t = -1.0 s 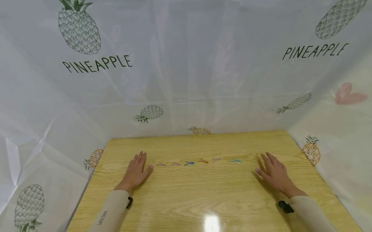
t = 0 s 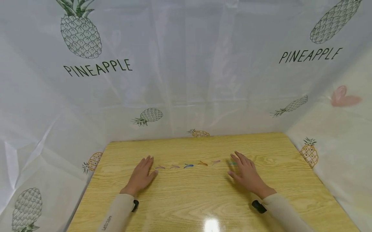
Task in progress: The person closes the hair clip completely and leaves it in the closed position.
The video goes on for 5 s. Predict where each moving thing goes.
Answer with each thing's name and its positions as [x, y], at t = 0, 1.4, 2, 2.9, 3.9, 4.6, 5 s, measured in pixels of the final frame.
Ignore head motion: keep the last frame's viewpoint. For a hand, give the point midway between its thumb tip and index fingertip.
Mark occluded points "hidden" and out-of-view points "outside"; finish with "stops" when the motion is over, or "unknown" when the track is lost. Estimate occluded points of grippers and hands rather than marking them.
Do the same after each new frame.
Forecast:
left hand: [154, 167] [158, 171] [158, 171] [158, 171] [158, 173] [159, 169] [163, 171]
right hand: [232, 165] [189, 172] [176, 172] [166, 170] [164, 170] [166, 170] [170, 171]

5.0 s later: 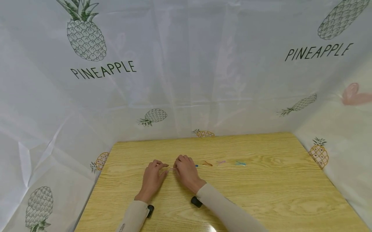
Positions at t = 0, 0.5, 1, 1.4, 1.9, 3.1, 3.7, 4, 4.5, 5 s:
pink hair clip: [170, 169] [176, 171] [181, 173] [184, 175] [186, 178] [187, 182] [188, 181] [188, 182] [185, 183] [180, 181]
left hand: [168, 171] [173, 175] [178, 178] [181, 180] [183, 183] [184, 186] [183, 184] [184, 184] [182, 185] [177, 186]
right hand: [175, 171] [181, 174] [185, 177] [188, 179] [191, 182] [192, 185] [190, 184] [189, 185] [186, 186] [181, 185]

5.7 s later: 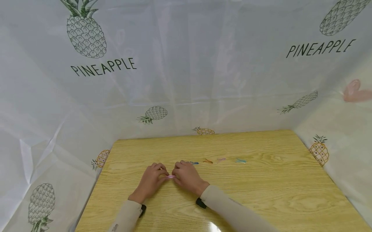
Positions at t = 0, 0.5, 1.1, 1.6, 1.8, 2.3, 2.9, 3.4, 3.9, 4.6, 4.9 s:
pink hair clip: [171, 177] [165, 175] [161, 171] [162, 168] stops
left hand: [169, 181] [164, 178] [160, 173] [161, 171] [161, 171] [162, 171] [168, 169] [176, 169] [177, 169] stops
right hand: [172, 180] [166, 177] [163, 172] [164, 171] [165, 171] [165, 171] [178, 164] [186, 165] [186, 167] stops

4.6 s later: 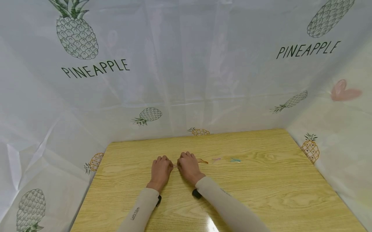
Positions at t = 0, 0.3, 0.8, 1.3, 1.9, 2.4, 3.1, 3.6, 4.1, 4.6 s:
pink hair clip: [175, 166] [176, 165] [179, 169] [184, 174] [186, 175] [186, 176] [186, 178] [187, 180] stops
left hand: [173, 169] [174, 168] [178, 173] [182, 178] [184, 180] [184, 180] [184, 182] [184, 184] stops
right hand: [178, 168] [179, 168] [183, 173] [188, 177] [190, 180] [191, 181] [191, 181] [190, 183] stops

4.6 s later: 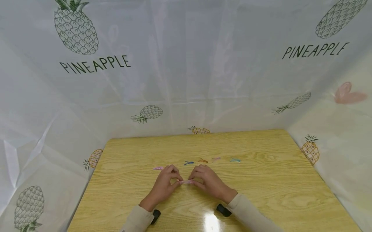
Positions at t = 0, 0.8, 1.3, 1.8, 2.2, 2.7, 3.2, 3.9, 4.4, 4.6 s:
pink hair clip: [186, 182] [181, 183] [171, 180] [161, 179] [158, 176] stops
left hand: [183, 186] [180, 188] [169, 186] [159, 183] [156, 180] stops
right hand: [190, 186] [184, 186] [173, 184] [162, 181] [160, 178] stops

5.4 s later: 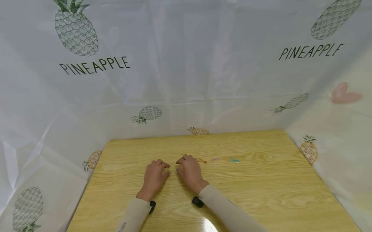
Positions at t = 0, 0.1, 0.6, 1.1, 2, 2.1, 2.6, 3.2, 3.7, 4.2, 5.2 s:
blue hair clip: [188, 163] [188, 163] [188, 163] [188, 163] [188, 165] [188, 165] [188, 162] [188, 164] [188, 164] [187, 166] [186, 172]
left hand: [170, 173] [173, 172] [181, 170] [185, 170] [186, 169] [186, 169] [185, 165] [185, 167] [185, 167] [183, 170] [183, 177]
right hand: [176, 169] [179, 168] [190, 166] [193, 166] [192, 167] [191, 167] [191, 166] [192, 168] [191, 168] [190, 170] [190, 175]

